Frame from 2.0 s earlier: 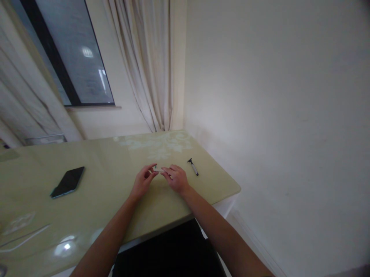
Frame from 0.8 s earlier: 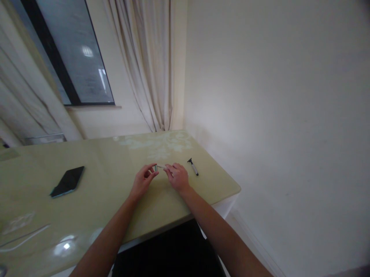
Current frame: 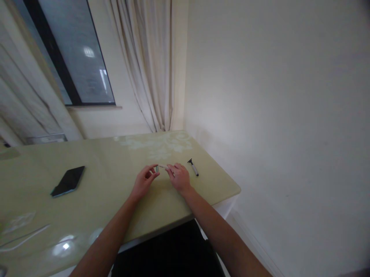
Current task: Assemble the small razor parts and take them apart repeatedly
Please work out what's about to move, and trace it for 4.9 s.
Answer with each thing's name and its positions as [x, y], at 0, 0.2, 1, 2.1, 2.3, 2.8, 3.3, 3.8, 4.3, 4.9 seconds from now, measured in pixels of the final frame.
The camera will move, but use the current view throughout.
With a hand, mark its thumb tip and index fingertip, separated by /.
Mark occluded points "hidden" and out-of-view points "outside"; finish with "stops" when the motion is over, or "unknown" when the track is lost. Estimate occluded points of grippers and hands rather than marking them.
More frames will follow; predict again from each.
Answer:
razor blade cartridge: [157, 169] [157, 169] [156, 169] [183, 166] stops
small white cleaning brush: [164, 168] [161, 172] [162, 171] [199, 157] [197, 158] [199, 159] stops
left hand: [159, 172]/[158, 166] [159, 173]/[158, 166] [158, 172]/[158, 166] [186, 169]/[183, 165] stops
right hand: [165, 169]/[165, 166] [163, 171]/[163, 167] [164, 171]/[164, 167] [199, 163]/[195, 160] [198, 163]/[196, 160] [201, 164]/[199, 162] stops

